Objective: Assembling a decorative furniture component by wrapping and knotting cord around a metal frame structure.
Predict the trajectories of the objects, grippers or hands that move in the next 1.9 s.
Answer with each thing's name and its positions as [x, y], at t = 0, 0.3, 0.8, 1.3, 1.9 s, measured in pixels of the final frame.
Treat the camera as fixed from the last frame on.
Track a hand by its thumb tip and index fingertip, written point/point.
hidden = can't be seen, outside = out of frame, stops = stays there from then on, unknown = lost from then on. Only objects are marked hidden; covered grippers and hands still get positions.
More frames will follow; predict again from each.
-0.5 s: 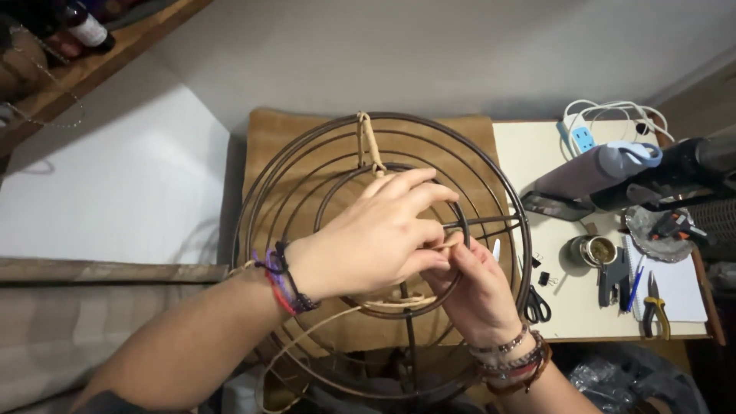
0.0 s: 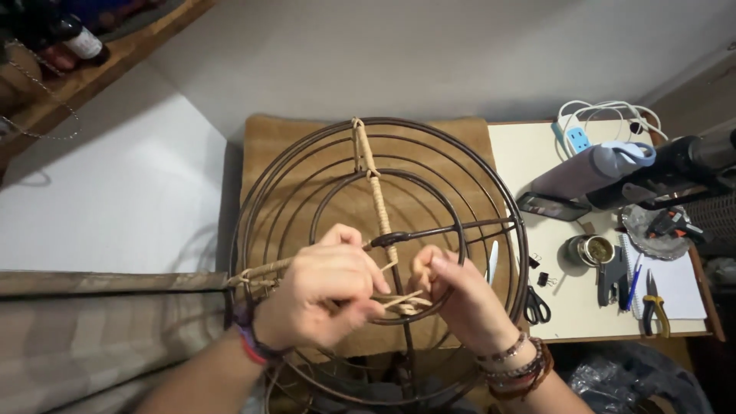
tan cord: [400, 301] [391, 302] [395, 300] [406, 299] [425, 296]
left hand: [380, 303]/[360, 319] [351, 313]/[330, 312] [368, 311]/[352, 293] [385, 324]/[371, 299] [427, 253]/[424, 245]
right hand: [426, 264]/[419, 279] [440, 281]/[411, 297] [404, 279]/[397, 279] [398, 258]/[386, 261] [458, 246]/[449, 256]

